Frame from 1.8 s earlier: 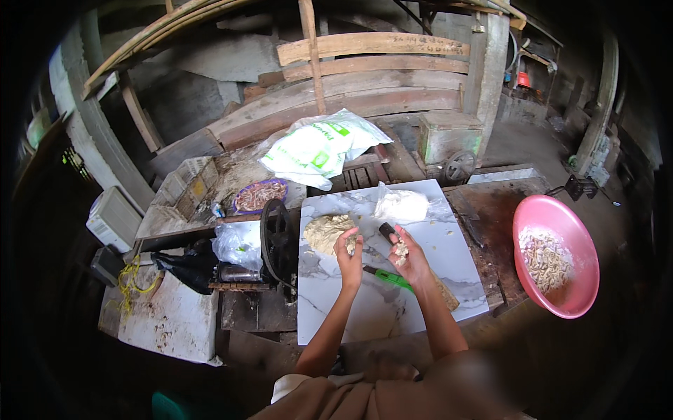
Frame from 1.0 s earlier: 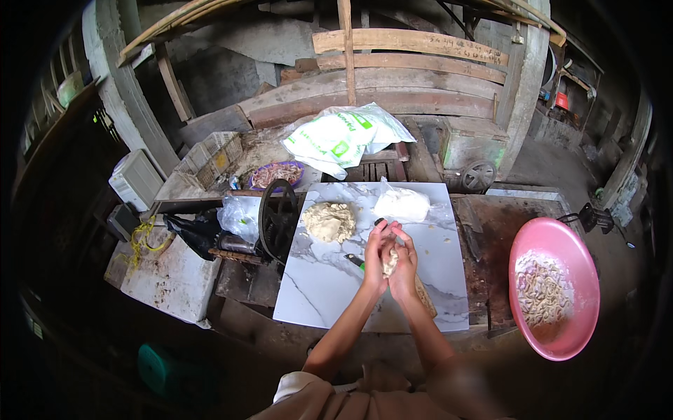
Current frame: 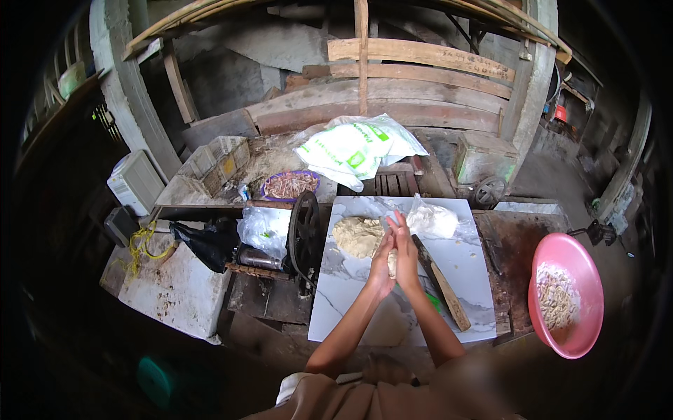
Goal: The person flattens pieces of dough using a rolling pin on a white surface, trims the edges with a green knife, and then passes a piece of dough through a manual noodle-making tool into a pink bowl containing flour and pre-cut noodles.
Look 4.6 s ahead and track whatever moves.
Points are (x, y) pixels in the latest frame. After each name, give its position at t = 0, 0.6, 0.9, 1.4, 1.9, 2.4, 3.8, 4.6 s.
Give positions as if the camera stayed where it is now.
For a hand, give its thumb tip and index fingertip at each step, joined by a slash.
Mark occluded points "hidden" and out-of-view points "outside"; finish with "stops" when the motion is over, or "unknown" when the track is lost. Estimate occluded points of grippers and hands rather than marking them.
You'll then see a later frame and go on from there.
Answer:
small piece of dough: (392, 264) (389, 271) (387, 275) (376, 277) hidden hidden hidden (354, 291)
left hand: (387, 236)/(394, 228) (392, 244)/(403, 242) (377, 223)/(386, 222) (359, 236)/(378, 227) (370, 232)/(383, 225) (368, 251)/(398, 244) (360, 255)/(382, 253) (350, 270)/(378, 267)
right hand: (401, 231)/(390, 220) (403, 245)/(396, 232) (386, 275)/(388, 252) (377, 273)/(375, 250) (376, 272)/(373, 243) (367, 266)/(364, 247) (366, 270)/(358, 250) (349, 279)/(346, 261)

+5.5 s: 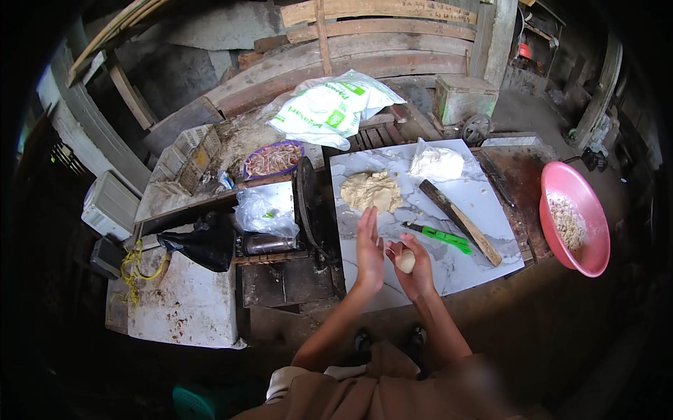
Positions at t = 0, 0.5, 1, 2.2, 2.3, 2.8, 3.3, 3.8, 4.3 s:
small piece of dough: (406, 260) (398, 265) (390, 269) (387, 269) (395, 263) (399, 260) (403, 258) stops
green utility knife: (437, 235) (437, 235) (437, 235) (437, 235) (437, 235) (437, 235) (436, 236) (478, 205) (495, 213)
left hand: (358, 220)/(367, 208) (372, 217)/(382, 209) (374, 223)/(385, 219) (359, 233)/(378, 226) (358, 232)/(377, 225) (412, 273)/(403, 246) (414, 250)/(405, 226) (475, 214)/(477, 202) (469, 212)/(468, 200)
right hand: (409, 238)/(401, 242) (390, 247)/(389, 221) (386, 264)/(386, 249) (386, 266)/(383, 253) (389, 265)/(387, 253) (402, 272)/(406, 247) (436, 246)/(440, 228) (475, 223)/(479, 207) (477, 215)/(477, 203)

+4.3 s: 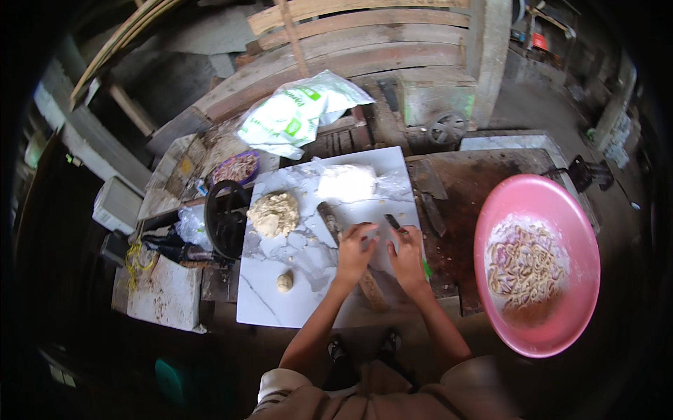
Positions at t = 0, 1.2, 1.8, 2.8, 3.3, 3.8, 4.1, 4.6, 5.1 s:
small piece of dough: (285, 280) (288, 280) (265, 274) stops
wooden rolling pin: (352, 256) (307, 265) (306, 290) (310, 272) (309, 286) (306, 271) (304, 277) (304, 281) (305, 260)
left hand: (376, 240)/(376, 226) (302, 286)/(300, 273) (272, 267)/(264, 250) (272, 254)/(254, 242) (273, 280)/(254, 265) (271, 258)/(252, 242) (272, 266)/(253, 249) (273, 275)/(253, 260) (271, 238)/(248, 224)
right hand: (389, 243)/(392, 229) (304, 263)/(326, 257) (295, 295)/(309, 280) (296, 253)/(302, 233) (302, 278)/(305, 258) (304, 252)/(309, 231) (304, 264)/(309, 241) (302, 272)/(308, 249) (302, 231)/(310, 210)

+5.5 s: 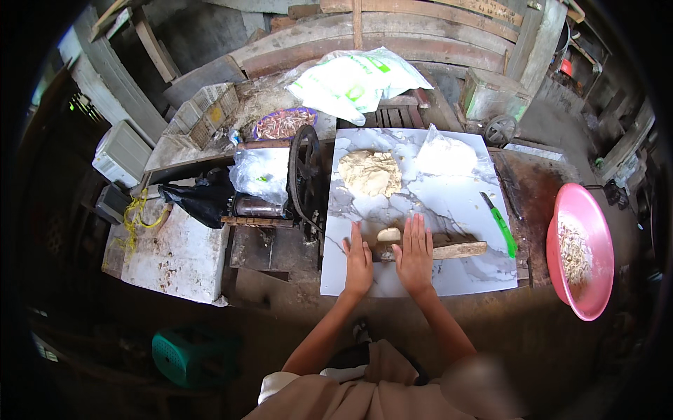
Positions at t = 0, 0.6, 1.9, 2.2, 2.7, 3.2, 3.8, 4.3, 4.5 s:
wooden rolling pin: (422, 251) (443, 258) (422, 260) (421, 255) (425, 259) (425, 258) (423, 249) (415, 225) (421, 247)
left hand: (366, 245)/(355, 224) (386, 239)/(384, 228) (356, 239)/(345, 221) (368, 224)/(348, 206) (369, 244)/(345, 223) (366, 246)/(341, 228) (360, 244)/(335, 230) (346, 208)/(319, 198) (360, 242)/(336, 227)
right hand: (397, 244)/(410, 219) (426, 265)/(430, 244) (404, 272)/(404, 252) (394, 241)/(403, 225) (402, 255)/(407, 234) (400, 257)/(402, 235) (390, 251)/(390, 229) (374, 211)/(379, 184) (388, 252)/(392, 224)

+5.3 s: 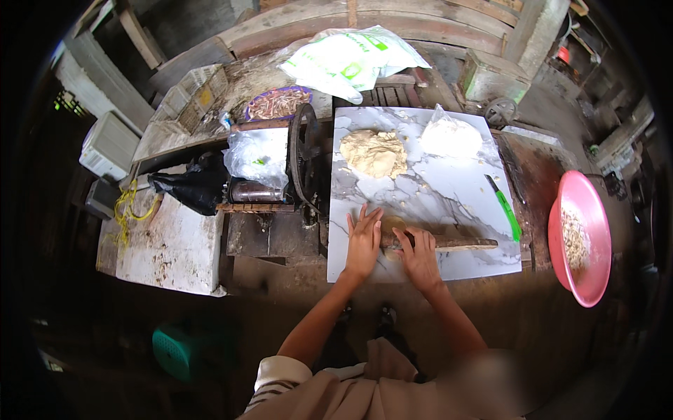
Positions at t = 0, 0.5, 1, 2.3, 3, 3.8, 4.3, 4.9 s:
wooden rolling pin: (431, 244) (437, 261) (436, 254) (436, 242) (436, 251) (432, 247) (425, 231) (425, 239)
left hand: (376, 224)/(381, 210) (388, 226)/(384, 195) (382, 210)/(366, 180) (378, 222)/(358, 198) (373, 233)/(357, 212) (368, 249)/(352, 221) (359, 224)/(342, 195) (361, 234)/(337, 217)
right hand: (397, 252)/(399, 227) (415, 238)/(422, 237) (414, 234)/(428, 215) (404, 235)/(418, 203) (399, 253)/(409, 225) (409, 238)/(414, 240) (396, 206)/(401, 197) (391, 223)/(403, 195)

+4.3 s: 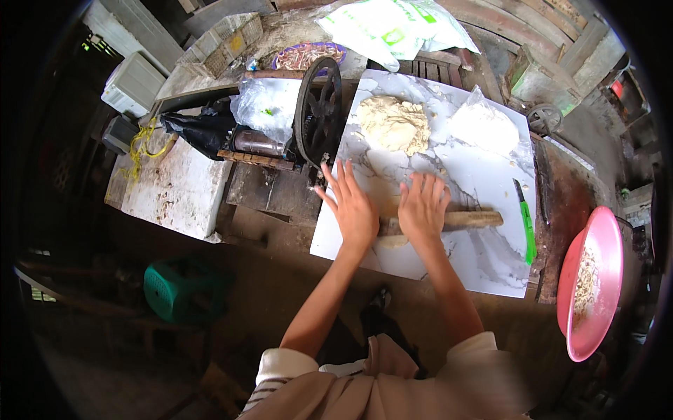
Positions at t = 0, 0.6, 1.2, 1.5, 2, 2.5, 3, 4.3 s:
wooden rolling pin: (431, 222) (429, 231) (430, 231) (430, 222) (431, 230) (425, 245) (436, 223) (443, 251)
left hand: (361, 196)/(347, 161) (360, 208)/(337, 184) (362, 202)/(341, 178) (366, 174)/(346, 149) (368, 190)/(354, 163) (362, 210)/(351, 180) (387, 166)/(381, 143) (412, 188)/(419, 168)
right hand: (406, 186)/(414, 177) (395, 203)/(415, 176) (392, 202)/(414, 173) (393, 178)/(418, 150) (393, 196)/(418, 170) (385, 219)/(415, 197) (407, 184)/(432, 168) (435, 202)/(461, 196)

